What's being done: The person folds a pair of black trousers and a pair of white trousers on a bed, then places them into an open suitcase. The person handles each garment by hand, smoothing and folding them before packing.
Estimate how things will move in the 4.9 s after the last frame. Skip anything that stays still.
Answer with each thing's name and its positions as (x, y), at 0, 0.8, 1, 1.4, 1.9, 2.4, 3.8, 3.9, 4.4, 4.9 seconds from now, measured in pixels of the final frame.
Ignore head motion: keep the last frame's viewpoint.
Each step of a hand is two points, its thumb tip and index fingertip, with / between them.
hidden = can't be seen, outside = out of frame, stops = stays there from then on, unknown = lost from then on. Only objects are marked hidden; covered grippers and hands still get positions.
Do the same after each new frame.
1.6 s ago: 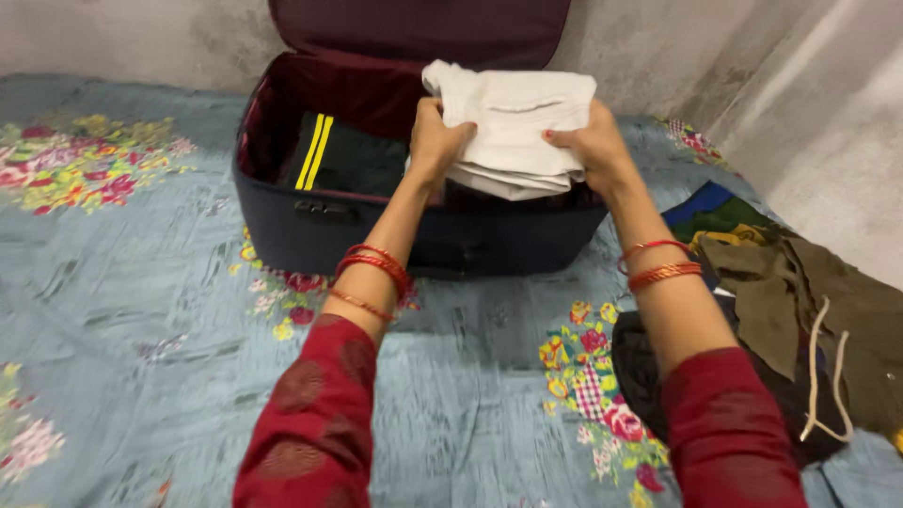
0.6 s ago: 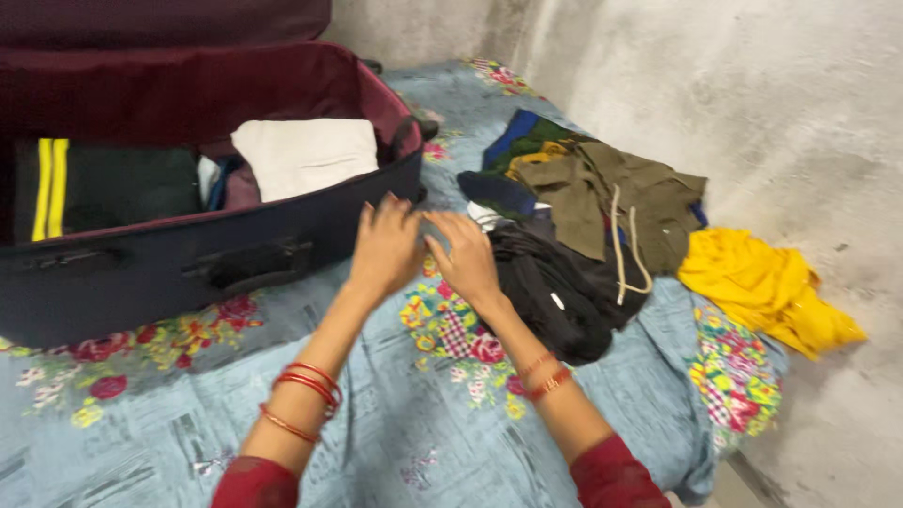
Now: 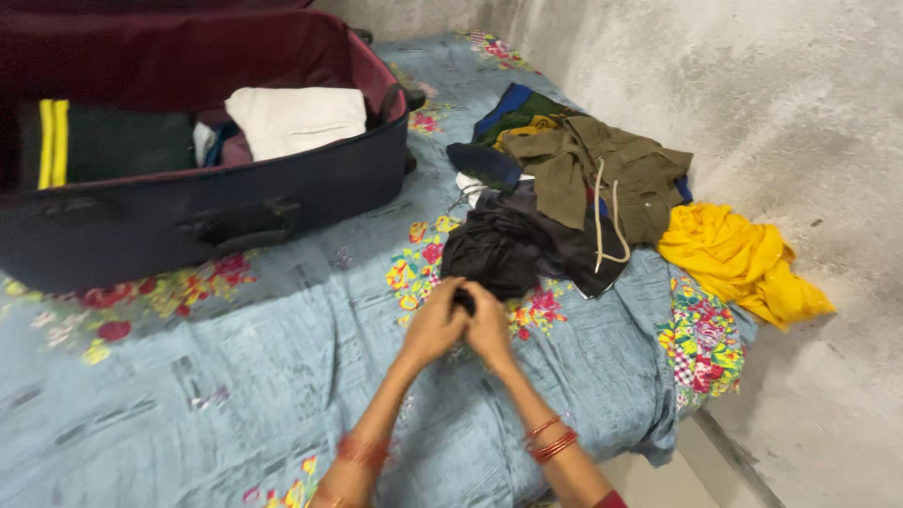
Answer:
black trousers: (494, 257) (230, 461) (220, 465) (173, 460) (120, 493) (171, 466) outside outside (125, 487) (117, 489)
left hand: (460, 309)/(459, 277) (276, 398)/(187, 378) (227, 406)/(175, 382) (86, 450)/(58, 431) (76, 421)/(86, 409) (120, 419)/(122, 392) outside/(195, 497) outside/(185, 493) (31, 493)/outside (275, 418)/(271, 405)
right hand: (462, 305)/(461, 283) (299, 382)/(299, 345) (322, 390)/(320, 360) (359, 357)/(351, 339) (306, 409)/(302, 362) (237, 407)/(223, 373) (208, 369)/(161, 357) (196, 354)/(178, 339) (183, 351)/(179, 330) (361, 353)/(365, 342)

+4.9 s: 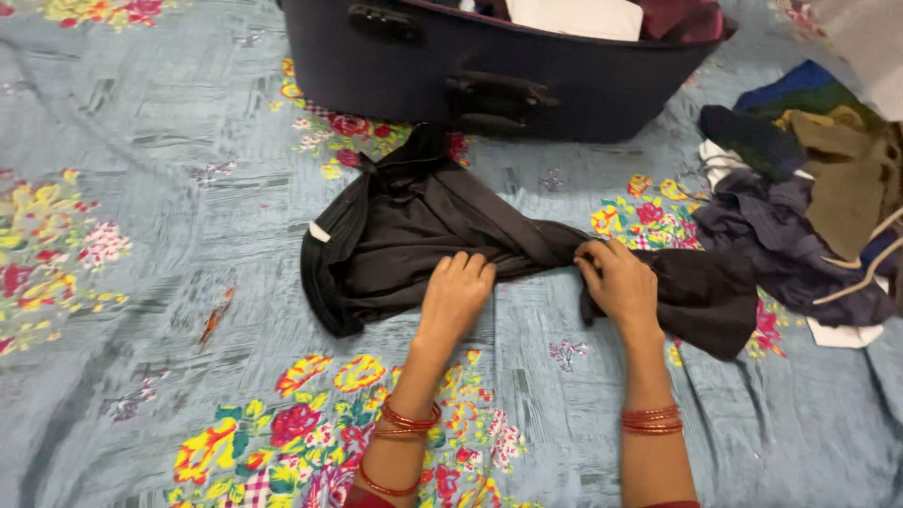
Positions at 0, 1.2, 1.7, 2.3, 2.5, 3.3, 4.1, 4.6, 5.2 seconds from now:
black trousers: (508, 247) (505, 242) (497, 246) (488, 255) (489, 254) (530, 273) (551, 318) (527, 315) (512, 302)
left hand: (487, 282)/(490, 269) (521, 323)/(506, 311) (521, 317)/(514, 311) (564, 353)/(538, 314) (593, 352)/(583, 302) (530, 377)/(526, 333) (504, 382)/(493, 337) (371, 355)/(357, 350) (362, 384)/(328, 391)
right hand: (578, 261)/(585, 254) (703, 237)/(712, 216) (610, 268)/(617, 262) (640, 262)/(665, 248) (615, 273)/(639, 234) (562, 275)/(569, 237) (574, 259)/(566, 246) (464, 186)/(462, 178) (402, 184)/(411, 142)

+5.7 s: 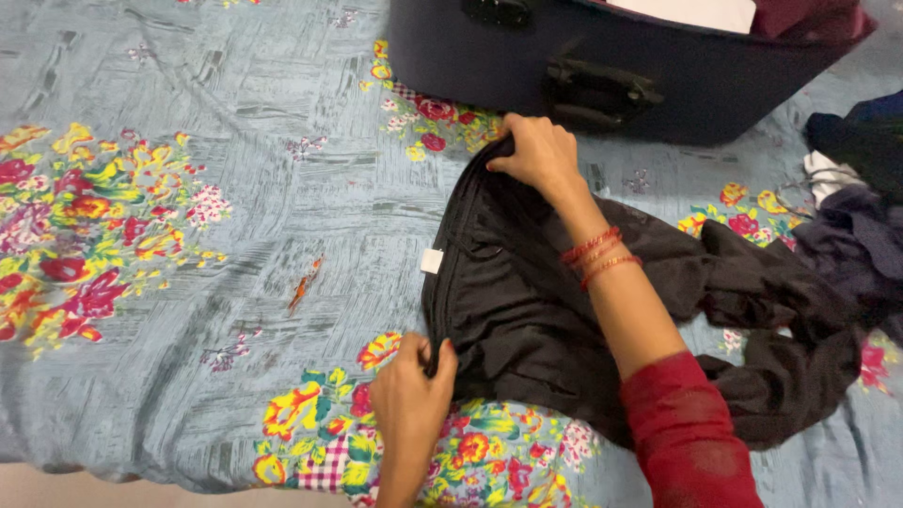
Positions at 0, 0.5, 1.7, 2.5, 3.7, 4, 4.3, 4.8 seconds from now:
black trousers: (593, 303) (633, 316) (639, 322) (625, 262) (596, 267) (596, 264) (592, 266) (601, 273)
left hand: (446, 345)/(424, 360) (454, 257)/(470, 270) (429, 271)/(424, 241) (419, 172)/(412, 145) (521, 301)/(522, 284) (494, 281)/(496, 264) (489, 278)/(493, 260) (484, 265)/(494, 247)
right hand: (492, 170)/(506, 139) (480, 274)/(494, 245) (573, 398)/(577, 370) (653, 191)/(653, 184) (570, 302)/(581, 282) (629, 276)/(634, 256) (652, 276)/(663, 261) (691, 280)/(702, 261)

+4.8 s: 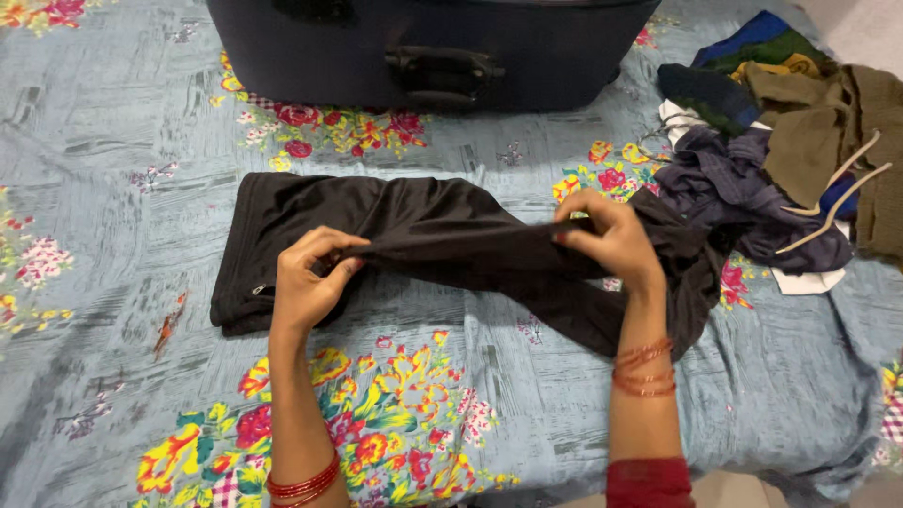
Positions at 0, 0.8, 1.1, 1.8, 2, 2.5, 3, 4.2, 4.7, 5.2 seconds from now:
black trousers: (473, 247) (460, 248) (463, 245) (460, 227) (463, 240) (463, 242) (456, 242) (446, 244) (451, 237) (460, 209)
left hand: (357, 263)/(362, 243) (341, 248)/(341, 227) (335, 251)/(338, 230) (267, 238)/(284, 223) (333, 288)/(351, 262) (446, 281)/(467, 264) (396, 272)/(413, 251) (363, 255)/(380, 234) (370, 250)/(380, 229) (322, 178)/(319, 152)
right hand: (558, 236)/(562, 216) (505, 322)/(509, 298) (537, 312)/(539, 295) (505, 277)/(494, 261) (479, 303)/(471, 291) (501, 292)/(510, 266) (591, 259)/(579, 240) (581, 306)/(577, 283) (662, 260)/(663, 248) (682, 170)/(682, 151)

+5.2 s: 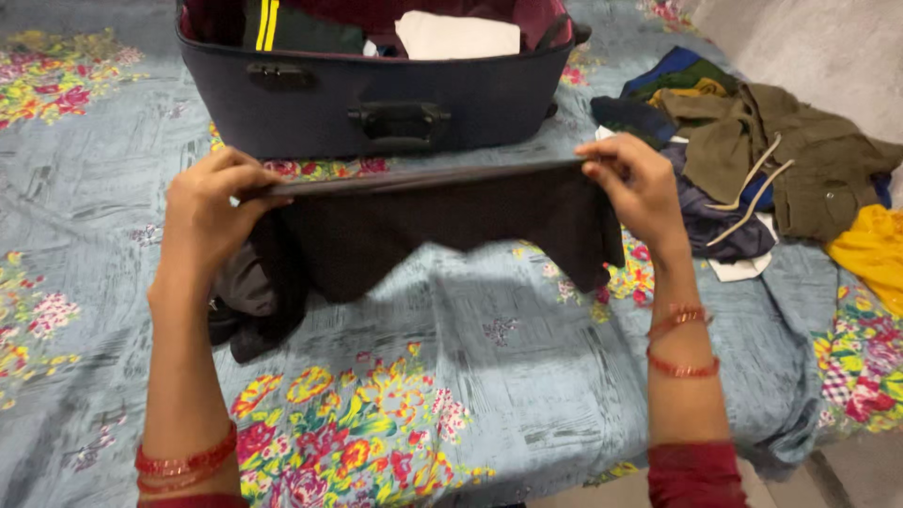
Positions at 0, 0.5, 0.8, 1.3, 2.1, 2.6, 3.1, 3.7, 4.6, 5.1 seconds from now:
black trousers: (402, 219) (395, 272) (388, 277) (387, 274) (394, 276) (391, 275) (401, 269) (412, 279) (412, 284) (404, 283)
left hand: (282, 201)/(278, 179) (278, 325)/(290, 292) (489, 337)/(490, 303) (476, 319)/(482, 304) (484, 335)/(475, 325) (485, 340)/(474, 333) (481, 292)/(483, 281) (514, 350)/(490, 347) (524, 348)/(514, 328) (518, 242)/(515, 241)
right hand: (585, 172)/(582, 157) (504, 327)/(502, 315) (499, 322)/(500, 308) (569, 263)/(570, 254) (584, 254)/(591, 241) (533, 255)/(528, 246) (628, 219)/(630, 205) (648, 315)/(644, 290) (616, 260)/(634, 250) (626, 265)/(634, 269)

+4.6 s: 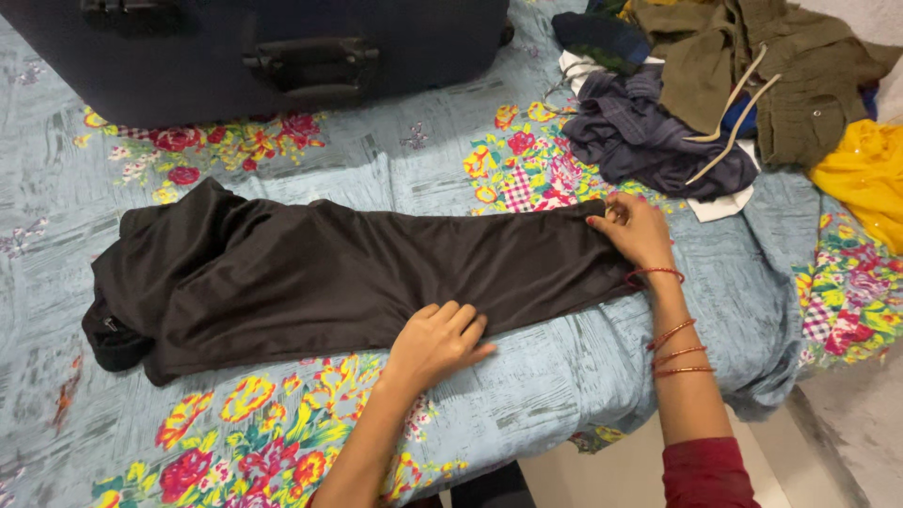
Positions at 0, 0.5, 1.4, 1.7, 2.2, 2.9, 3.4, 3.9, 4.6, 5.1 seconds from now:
black trousers: (360, 278) (351, 277) (355, 268) (350, 275) (352, 273) (351, 267) (377, 289) (320, 286) (312, 285) (311, 279)
left hand: (491, 344)/(478, 322) (477, 218)/(473, 217) (488, 206)/(479, 201) (584, 312)/(569, 291) (571, 290)/(568, 286) (575, 288)/(570, 282) (642, 295)/(643, 283) (438, 304)/(432, 288) (447, 350)/(388, 339) (498, 357)/(463, 349)
right hand: (589, 223)/(607, 210) (599, 229)/(609, 231) (621, 264)/(624, 244) (579, 222)/(595, 204) (592, 200)/(606, 190) (585, 213)/(606, 208) (658, 204)/(670, 190) (436, 195)/(446, 179) (511, 232)/(515, 229) (500, 244)/(515, 233)

